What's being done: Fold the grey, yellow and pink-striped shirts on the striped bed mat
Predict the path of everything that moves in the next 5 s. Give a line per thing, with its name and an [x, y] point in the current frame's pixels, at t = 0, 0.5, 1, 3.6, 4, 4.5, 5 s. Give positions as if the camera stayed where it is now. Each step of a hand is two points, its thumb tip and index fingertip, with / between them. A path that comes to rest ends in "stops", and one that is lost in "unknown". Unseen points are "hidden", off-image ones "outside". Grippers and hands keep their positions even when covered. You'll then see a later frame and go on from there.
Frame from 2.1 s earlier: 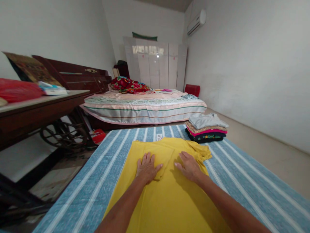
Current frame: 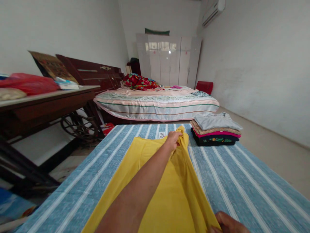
yellow T-shirt: [165, 184] [152, 185] [154, 184] [151, 200] [151, 200] [154, 205] [147, 216]
left hand: [183, 131]/[183, 133] [146, 145]/[146, 142] [143, 134]/[146, 134] [151, 140]/[152, 142] [149, 139]/[150, 140] [141, 135]/[141, 135] [134, 186]/[137, 184]

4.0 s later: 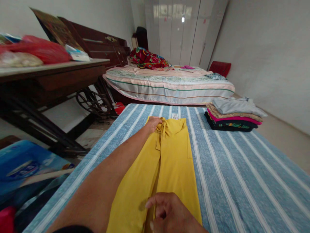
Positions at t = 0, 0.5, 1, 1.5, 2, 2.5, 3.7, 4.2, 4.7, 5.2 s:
yellow T-shirt: [162, 168] [163, 173] [157, 190] [160, 192] [160, 195] [161, 188] [158, 195] [160, 203] [162, 197] [157, 191]
left hand: [162, 117]/[163, 119] [155, 113]/[154, 113] [153, 155]/[156, 154] [154, 204]/[158, 189] [150, 222]/[156, 208] [152, 232]/[153, 224] [143, 231]/[143, 229] [142, 230]/[144, 229] [144, 230]/[147, 230] [142, 229]/outside

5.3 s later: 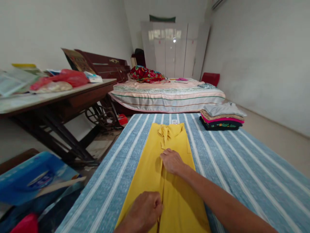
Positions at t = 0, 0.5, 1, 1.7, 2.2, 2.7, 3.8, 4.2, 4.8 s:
yellow T-shirt: [163, 176] [167, 153] [166, 150] [168, 147] [168, 150] [167, 150] [166, 150] [168, 151] [169, 151]
left hand: [157, 206]/[158, 214] [164, 143]/[164, 146] [162, 126]/[162, 127] [163, 135]/[165, 134] [171, 135]/[171, 135] [167, 131]/[167, 135] [153, 128]/[154, 130] [175, 123]/[172, 123] [180, 123]/[179, 123]
right hand: [165, 160]/[163, 161] [178, 135]/[176, 135] [177, 132]/[178, 127] [174, 133]/[177, 130] [176, 134]/[177, 129] [175, 134]/[176, 130] [180, 133]/[180, 132] [179, 133]/[183, 132] [177, 133]/[179, 132]

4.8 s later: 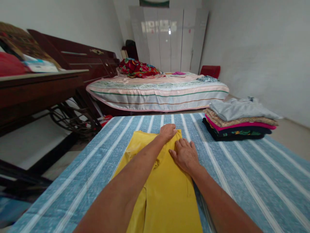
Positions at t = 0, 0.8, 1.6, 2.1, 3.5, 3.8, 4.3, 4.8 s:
yellow T-shirt: [160, 180] [153, 186] [151, 196] [153, 196] [155, 199] [155, 197] [153, 199] [154, 196]
left hand: [176, 131]/[175, 131] [143, 148]/[138, 149] [134, 166]/[129, 179] [143, 170]/[139, 175] [138, 189]/[141, 192] [141, 196]/[146, 199] [135, 159]/[137, 156] [144, 151]/[148, 145]
right hand: [171, 150]/[175, 146] [162, 149]/[169, 139] [163, 150]/[169, 140] stops

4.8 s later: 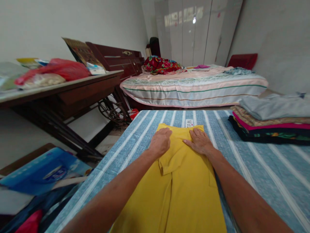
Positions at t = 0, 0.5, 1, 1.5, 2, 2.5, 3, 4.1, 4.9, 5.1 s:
yellow T-shirt: [175, 176] [175, 177] [174, 177] [174, 178] [175, 179] [175, 176] [172, 184] [169, 225] outside outside
left hand: [168, 139]/[171, 134] [180, 151]/[175, 138] [166, 142]/[167, 140] [165, 134]/[164, 133] [157, 135]/[155, 133] [166, 145]/[167, 138] [165, 157]/[166, 147] outside outside outside
right hand: [184, 140]/[189, 134] [184, 140]/[190, 133] [177, 141]/[180, 137] [164, 163]/[171, 144] [164, 164]/[171, 143] [163, 163]/[171, 143] [159, 187]/[167, 155] outside unknown

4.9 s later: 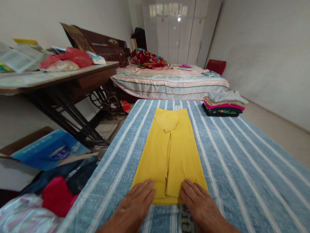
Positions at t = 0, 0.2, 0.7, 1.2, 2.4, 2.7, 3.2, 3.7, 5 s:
yellow T-shirt: [170, 149] [170, 149] [170, 148] [171, 137] [170, 132] [170, 132] [171, 131] [170, 131] [174, 148]
left hand: [139, 210]/[158, 192] [138, 205]/[158, 189] [141, 190]/[153, 184] [145, 159]/[147, 165] [153, 127]/[154, 125] [147, 129]/[150, 126] [139, 157]/[152, 146] [145, 151]/[153, 145] unknown
right hand: [189, 203]/[178, 192] [192, 202]/[180, 191] [192, 195]/[183, 190] [197, 167]/[197, 175] [183, 129]/[183, 128] [194, 124]/[192, 125] [193, 156]/[185, 148] [192, 152]/[185, 147] [206, 148]/[203, 154]

